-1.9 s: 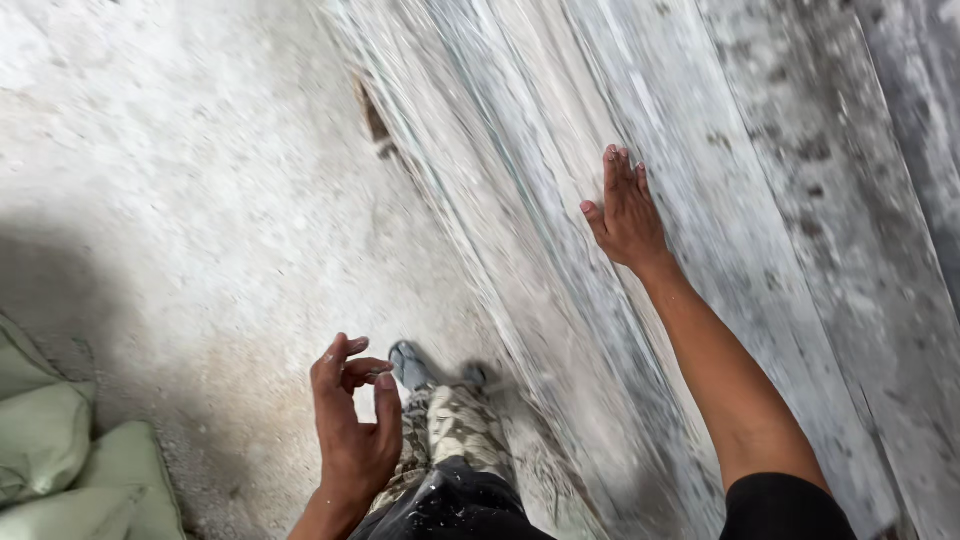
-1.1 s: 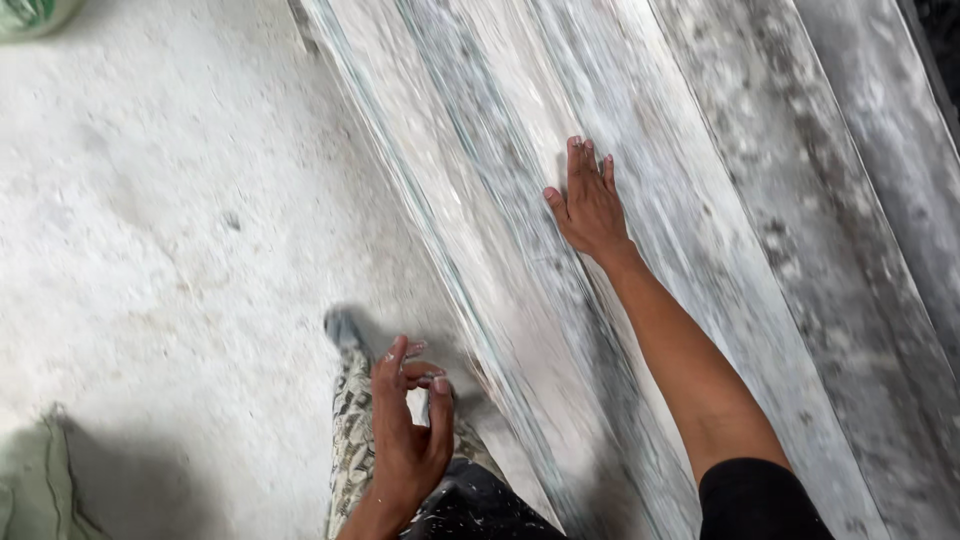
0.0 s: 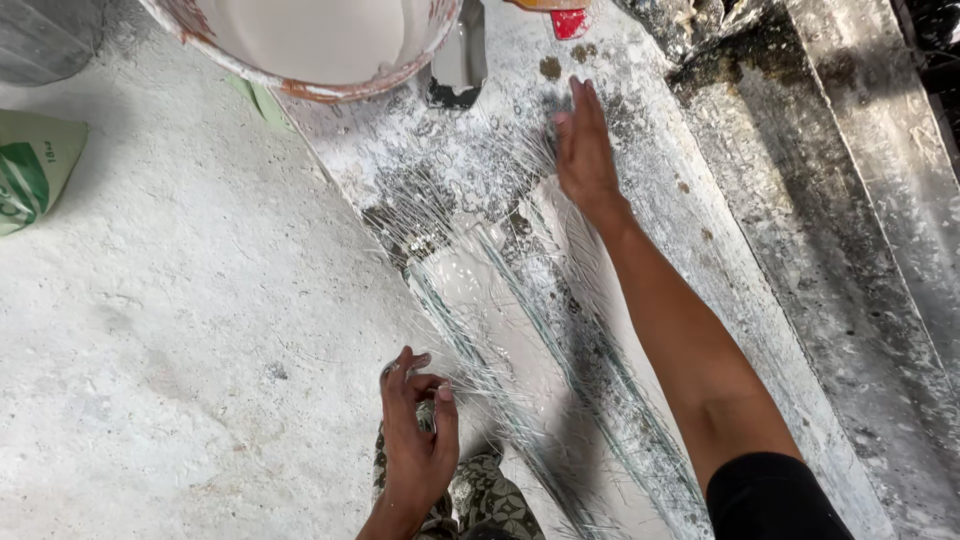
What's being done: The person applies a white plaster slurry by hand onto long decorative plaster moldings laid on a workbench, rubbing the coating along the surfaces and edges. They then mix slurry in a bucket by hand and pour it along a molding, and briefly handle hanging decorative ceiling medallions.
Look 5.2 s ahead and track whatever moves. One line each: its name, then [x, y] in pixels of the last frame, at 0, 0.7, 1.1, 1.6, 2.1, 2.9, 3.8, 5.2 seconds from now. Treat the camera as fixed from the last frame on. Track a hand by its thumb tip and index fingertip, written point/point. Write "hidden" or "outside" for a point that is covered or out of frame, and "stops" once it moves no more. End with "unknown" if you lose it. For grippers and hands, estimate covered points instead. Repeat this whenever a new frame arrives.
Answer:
left hand: [445, 390]/[407, 348] [438, 370]/[400, 326] [434, 371]/[395, 326] [421, 384]/[375, 341] [457, 488]/[406, 446] outside outside outside
right hand: [561, 107]/[577, 78] [568, 192]/[588, 158] [516, 242]/[541, 181] [437, 270]/[453, 210] [500, 354]/[509, 295] outside outside outside

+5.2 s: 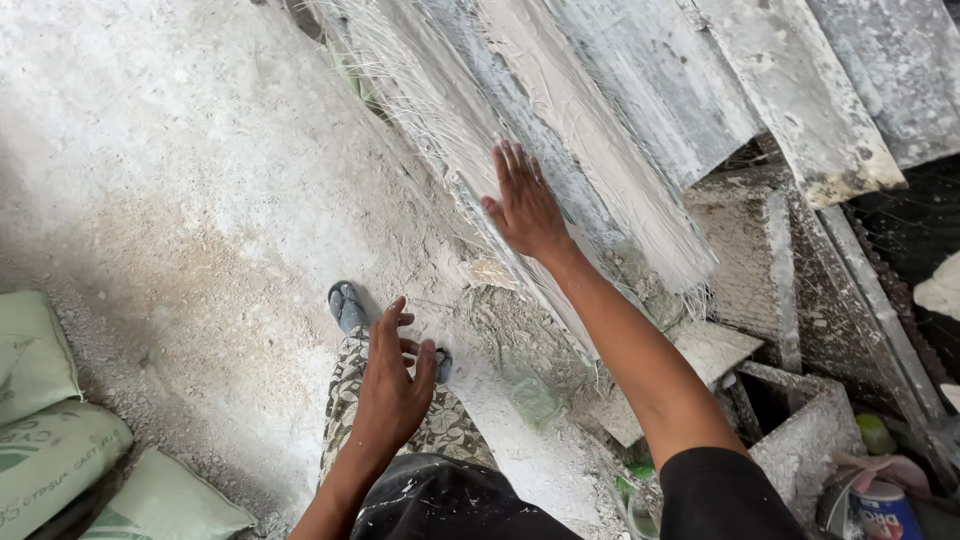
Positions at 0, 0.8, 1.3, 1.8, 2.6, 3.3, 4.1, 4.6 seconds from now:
left hand: [432, 344]/[399, 298] [365, 231]/[334, 184] [100, 10]/outside outside outside outside outside outside
right hand: [482, 201]/[498, 150] [423, 119]/[432, 64] outside outside outside outside outside outside

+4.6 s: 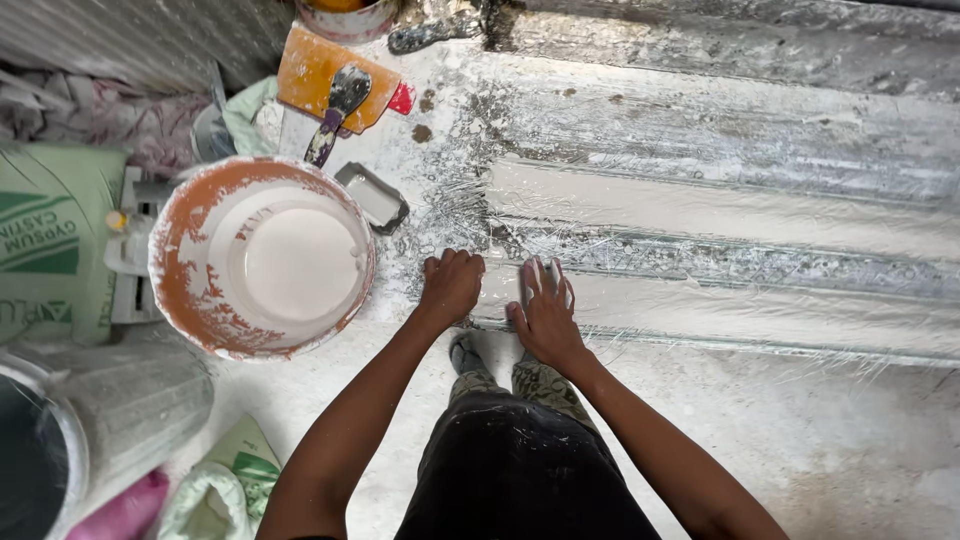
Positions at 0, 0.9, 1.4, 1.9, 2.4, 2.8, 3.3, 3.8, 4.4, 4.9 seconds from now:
left hand: [477, 277]/[480, 273] [546, 280]/[581, 273] [696, 296]/[730, 283] [813, 306]/[844, 295] [920, 333]/[945, 315] outside outside outside outside outside
right hand: [511, 303]/[530, 264] [630, 322]/[661, 299] [737, 336]/[767, 315] [850, 347]/[876, 326] [938, 355]/outside outside outside outside outside outside

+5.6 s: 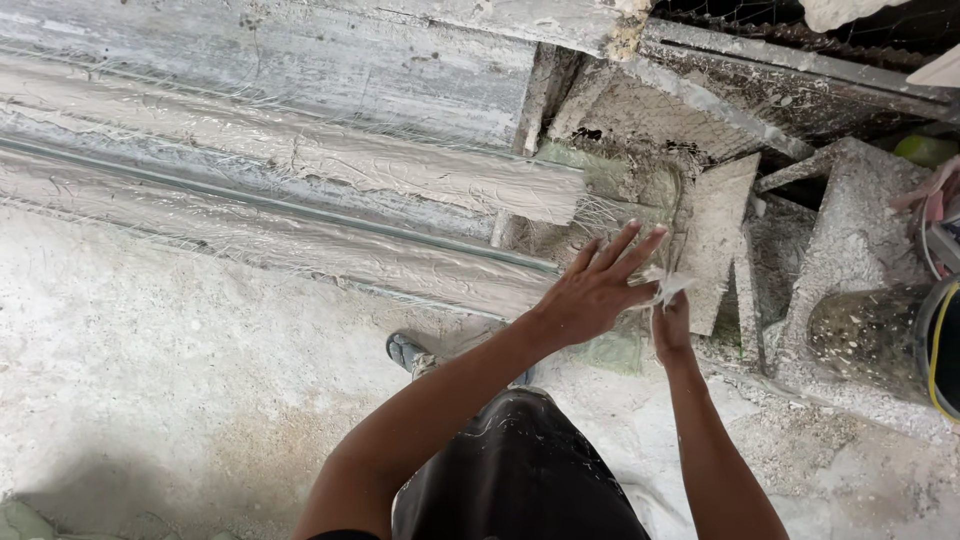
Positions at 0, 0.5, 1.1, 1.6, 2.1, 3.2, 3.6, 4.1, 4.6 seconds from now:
clump of plaster-soaked white fibers: [669, 285] [642, 255] [535, 243] [468, 232] [429, 261] hidden hidden hidden hidden
left hand: [615, 290]/[648, 292] [604, 277]/[623, 275] [493, 238]/[487, 248] [468, 246]/[461, 247] [436, 268]/[433, 262] [556, 342]/[556, 305] [575, 314]/[581, 293] [533, 305]/[535, 299] [459, 270]/[437, 265]
right hand: [652, 278]/[656, 262] [641, 285]/[628, 225] [551, 264]/[549, 256] [532, 286]/[531, 279] [548, 300]/[555, 296] [574, 259]/[568, 263] [586, 297]/[582, 297] [614, 307]/[626, 289] [546, 307]/[540, 280]

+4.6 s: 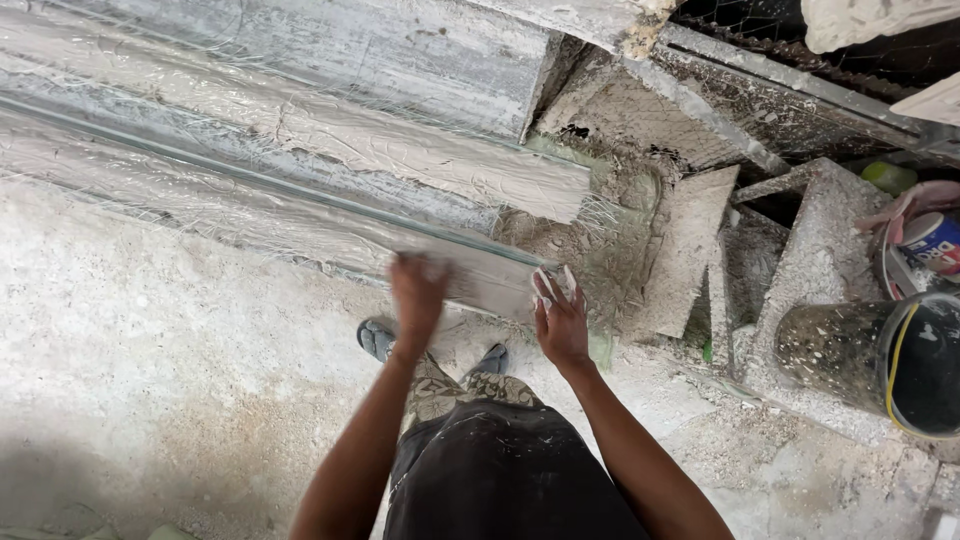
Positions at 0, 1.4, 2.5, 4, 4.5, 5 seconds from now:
left hand: [454, 259]/[430, 253] [473, 329]/[464, 316] [329, 275]/[312, 257] [244, 247]/[223, 219] [199, 236]/[177, 215] [53, 200]/[44, 186]
right hand: [539, 303]/[534, 275] [540, 324]/[532, 286] [316, 250]/[284, 210] [212, 214]/[173, 173] [183, 210]/[147, 163] [28, 170]/outside

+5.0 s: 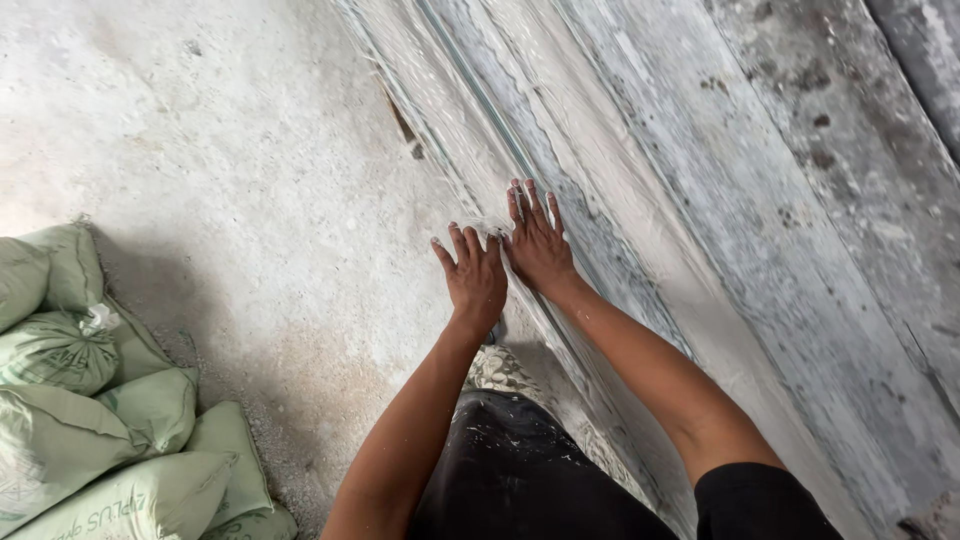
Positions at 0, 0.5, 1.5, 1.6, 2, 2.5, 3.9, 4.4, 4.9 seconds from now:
left hand: [490, 259]/[487, 236] [444, 172]/[437, 156] outside outside outside outside outside outside outside
right hand: [501, 234]/[509, 180] [447, 146]/[453, 88] outside outside outside outside outside outside outside

